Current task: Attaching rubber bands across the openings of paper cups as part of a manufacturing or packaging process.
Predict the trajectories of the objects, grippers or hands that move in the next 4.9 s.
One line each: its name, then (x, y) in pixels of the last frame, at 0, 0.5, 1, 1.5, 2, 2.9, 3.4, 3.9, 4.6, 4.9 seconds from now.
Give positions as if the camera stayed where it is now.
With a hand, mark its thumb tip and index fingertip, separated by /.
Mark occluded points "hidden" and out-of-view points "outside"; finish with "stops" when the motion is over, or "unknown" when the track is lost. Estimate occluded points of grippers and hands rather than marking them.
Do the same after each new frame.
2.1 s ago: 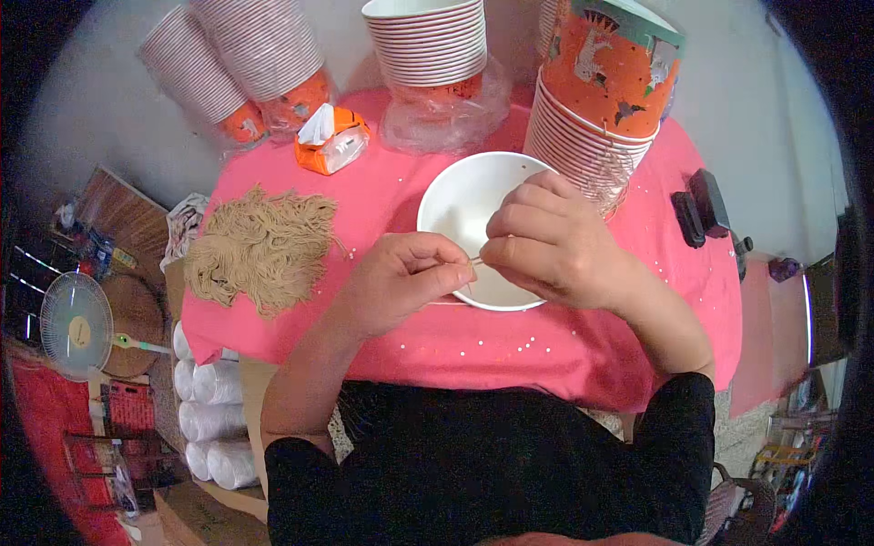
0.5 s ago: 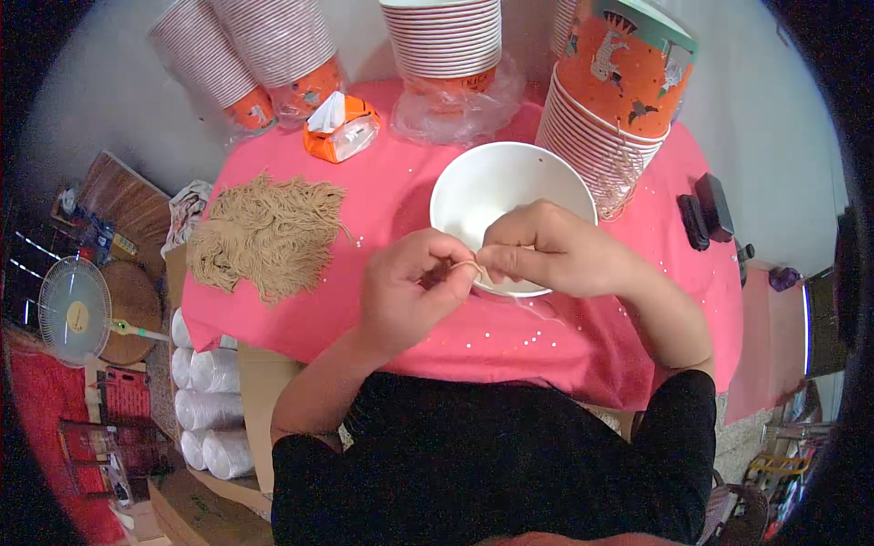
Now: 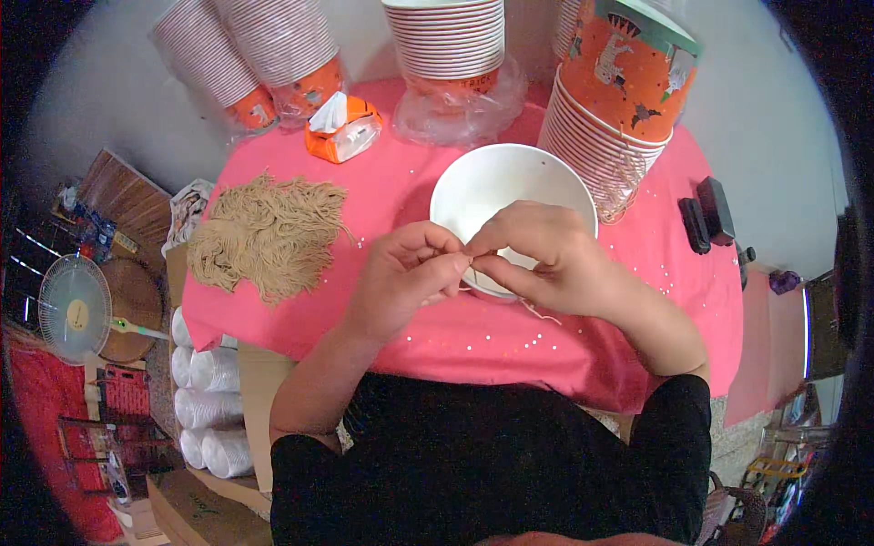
orange Halloween paper bucket: (508, 202) (502, 196) (487, 199) (484, 215) (487, 198) (491, 189) (491, 189) (466, 186) (495, 193) (510, 200)
piece of tan twine: (472, 269) (475, 250) (480, 252) (468, 220) (471, 179) (462, 259) (502, 240) (448, 197) (508, 184) (528, 186)
left hand: (457, 260)/(458, 260) (451, 255)/(451, 247) (459, 256)/(457, 243) (433, 256)/(429, 248) (391, 182)/(398, 165) (439, 289)/(441, 282) (475, 279)/(477, 253) (409, 231)/(412, 207) (439, 293)/(455, 281) (440, 302)/(465, 287)
right hand: (482, 267)/(484, 259) (502, 257)/(505, 247) (503, 264)/(501, 249) (525, 219)/(512, 181) (523, 171)/(513, 161) (499, 217)/(476, 173) (518, 224)/(513, 214) (510, 208)/(513, 203) (526, 256)/(527, 251) (522, 281)/(528, 274)

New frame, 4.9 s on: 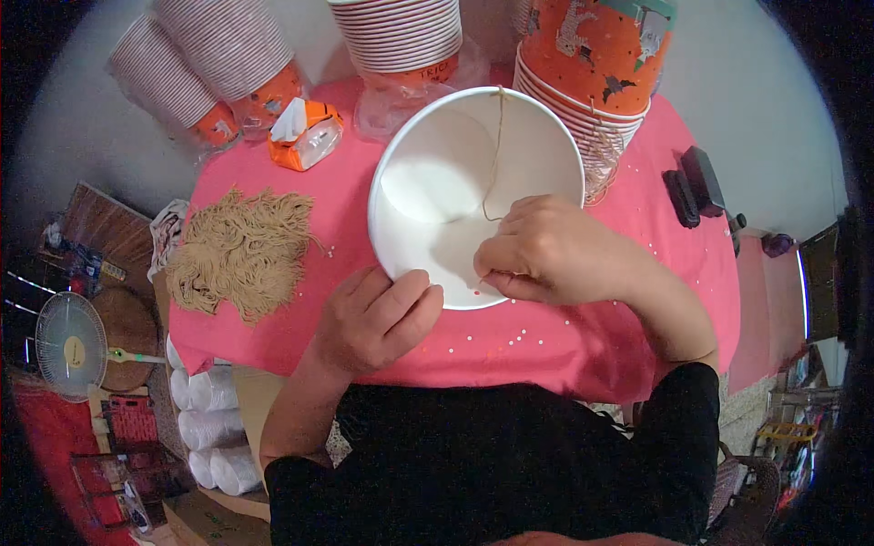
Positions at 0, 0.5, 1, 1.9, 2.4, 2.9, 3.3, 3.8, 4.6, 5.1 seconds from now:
orange Halloween paper bucket: (474, 195) (470, 194) (465, 185) (439, 174) (419, 203) stops
piece of tan twine: (493, 177) (484, 174) (485, 165) (408, 205) (390, 210) (379, 244) (384, 215) (391, 221) (386, 233) (394, 236)
left hand: (413, 308)/(435, 292) (416, 308)/(431, 292) (400, 235)/(390, 215) (358, 195)/(364, 196) (360, 179)/(369, 184) (373, 206)/(388, 213) (372, 207)/(384, 214) (377, 224)/(381, 219) (384, 238)/(380, 231) (379, 235)/(379, 224)
right hand: (496, 280)/(501, 272) (490, 288)/(505, 280) (476, 268)/(470, 246) (436, 223)/(415, 211) (411, 187)/(387, 190) (382, 166)/(363, 144) (412, 225)/(401, 207) (418, 228)/(419, 213) (386, 240)/(408, 225) (371, 228)/(423, 247)

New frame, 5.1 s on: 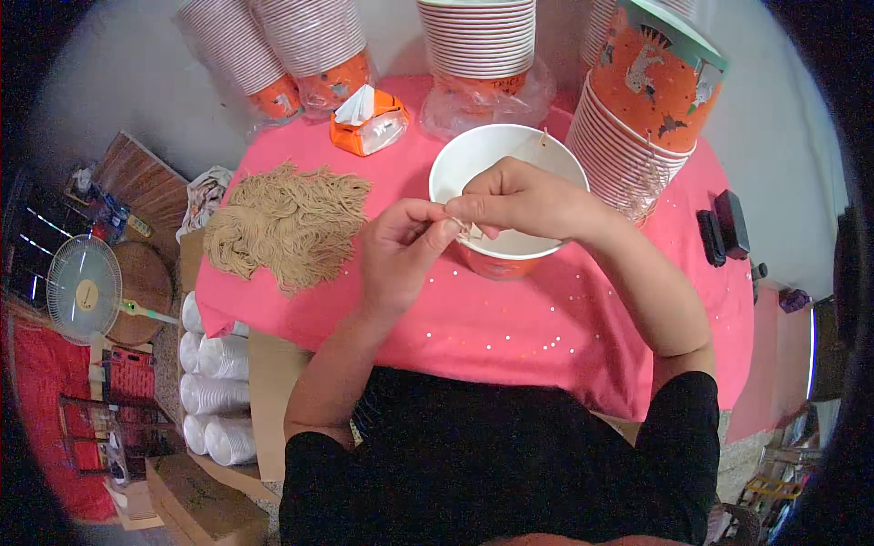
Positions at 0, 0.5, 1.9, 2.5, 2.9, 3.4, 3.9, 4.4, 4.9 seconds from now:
orange Halloween paper bucket: (505, 197) (505, 197) (505, 197) (505, 197) (488, 204) (497, 195) (492, 228) (741, 42) (656, 73)
piece of tan twine: (462, 227) (452, 223) (479, 229) (475, 218) (477, 200) (524, 208) (400, 185) hidden hidden
left hand: (447, 224)/(447, 213) (437, 222)/(441, 223) (459, 238)/(462, 230) (461, 228)/(461, 218) (447, 244)/(446, 235) (446, 250)/(445, 227) (385, 197)/(398, 188) (424, 237)/(430, 228) (420, 240)/(426, 236)
right hand: (446, 214)/(487, 241) (457, 231)/(464, 221) (501, 229)/(500, 219) (488, 223)/(486, 214) (511, 172)/(512, 161) (598, 189)/(599, 171) (558, 293)/(544, 225) unknown

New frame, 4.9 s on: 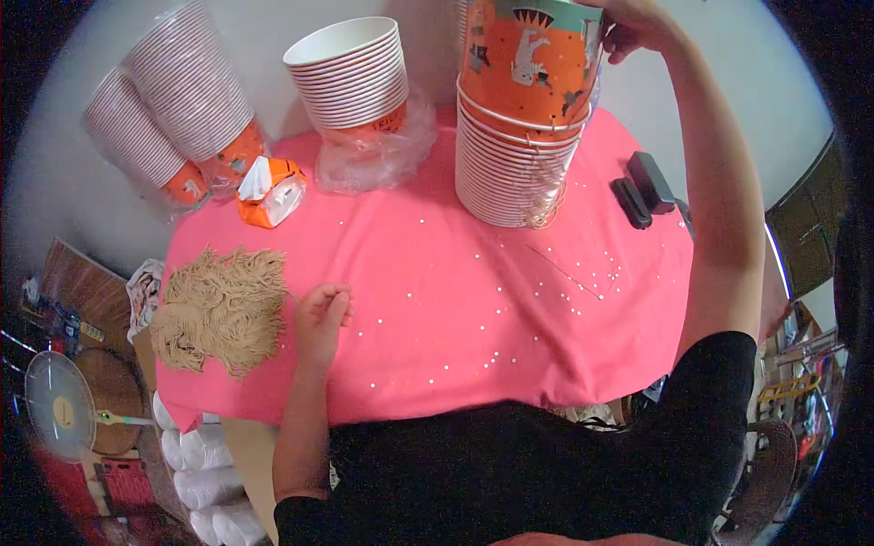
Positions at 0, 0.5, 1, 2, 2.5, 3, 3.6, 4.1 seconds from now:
orange Halloween paper bucket: (341, 42) (341, 42) (331, 43) (336, 159) (348, 250) (367, 231) (365, 235) (384, 274)
left hand: (342, 296)/(347, 290) (343, 298)/(347, 292) (355, 299)/(356, 292) (312, 289)/(309, 281) (293, 299)/(292, 296) (300, 312)/(291, 311) (297, 320)/(294, 313) (291, 273)/(299, 257)
right hand: outside/(578, 20) outside/(587, 8) (368, 52)/(363, 45) outside (400, 193)/(402, 184) (441, 220)/(429, 209) (448, 243)/(433, 233) (446, 188)/(422, 174)

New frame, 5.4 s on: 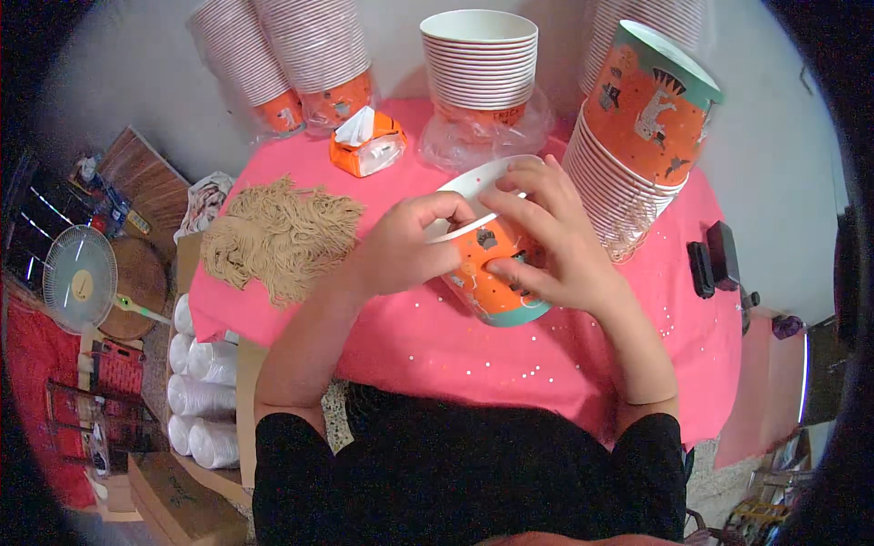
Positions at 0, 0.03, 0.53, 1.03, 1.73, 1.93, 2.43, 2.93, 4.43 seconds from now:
orange Halloween paper bucket: (492, 248) (492, 249) (500, 240) (502, 236) (505, 241) (505, 241) (501, 243) (500, 239) (509, 246)
piece of tan twine: hidden hidden (389, 267) (541, 426) (473, 230) (470, 232) (467, 246) (447, 258) (571, 276)
left hand: (458, 250)/(472, 237) (456, 249)/(471, 236) (382, 263)/(378, 258) (517, 413)/(529, 401) (470, 232)/(464, 229) (475, 232)/(466, 230) (471, 245)/(460, 242) (465, 257)/(450, 249) (425, 293)/(441, 280)
right hand: (497, 265)/(490, 199) (500, 265)/(495, 199) (525, 244)/(533, 192) (525, 236)/(534, 178) (511, 249)/(520, 199) (509, 252)/(518, 204) (504, 262)/(511, 216) (489, 286)/(499, 249) (752, 230)/(755, 228)

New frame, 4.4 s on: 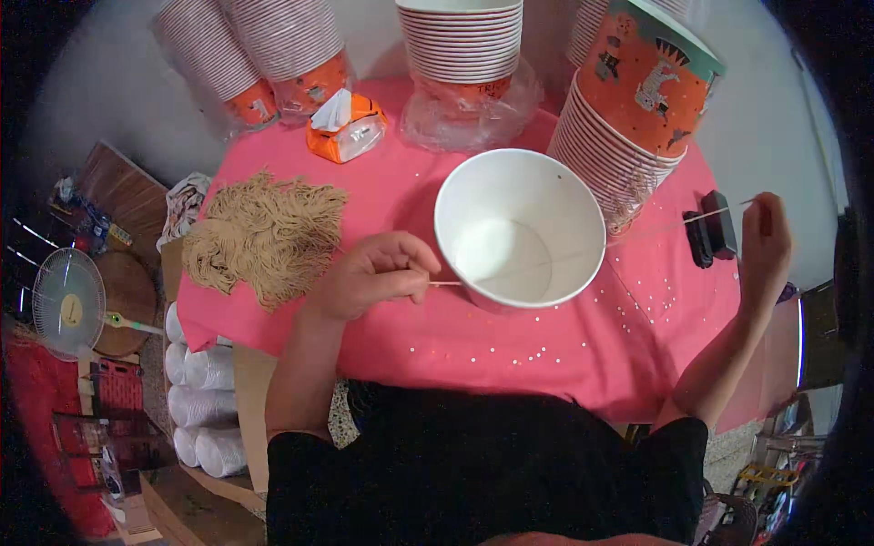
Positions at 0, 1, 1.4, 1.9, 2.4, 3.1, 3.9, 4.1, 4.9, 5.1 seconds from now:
piece of tan twine: (574, 254) (490, 277) (488, 273) (474, 254) (490, 262) (505, 309) (486, 303) (483, 301) (475, 281) (476, 281)
left hand: (421, 282)/(436, 267) (448, 264)/(446, 258) (468, 284)/(469, 281) (457, 262)/(462, 263) (446, 273)/(445, 269) (465, 282)/(462, 273) (451, 265)/(450, 258) (443, 267)/(447, 264) (442, 259)/(447, 249) (451, 258)/(450, 247)
right hand: (752, 203)/(755, 200) (539, 281)/(539, 276) (502, 265)/(498, 256) (501, 274)/(498, 257) (524, 265)/(523, 250) (486, 278)/(486, 259) (466, 276)/(474, 268) (469, 271)/(473, 263) (481, 261)/(484, 256) (486, 263)/(491, 258)

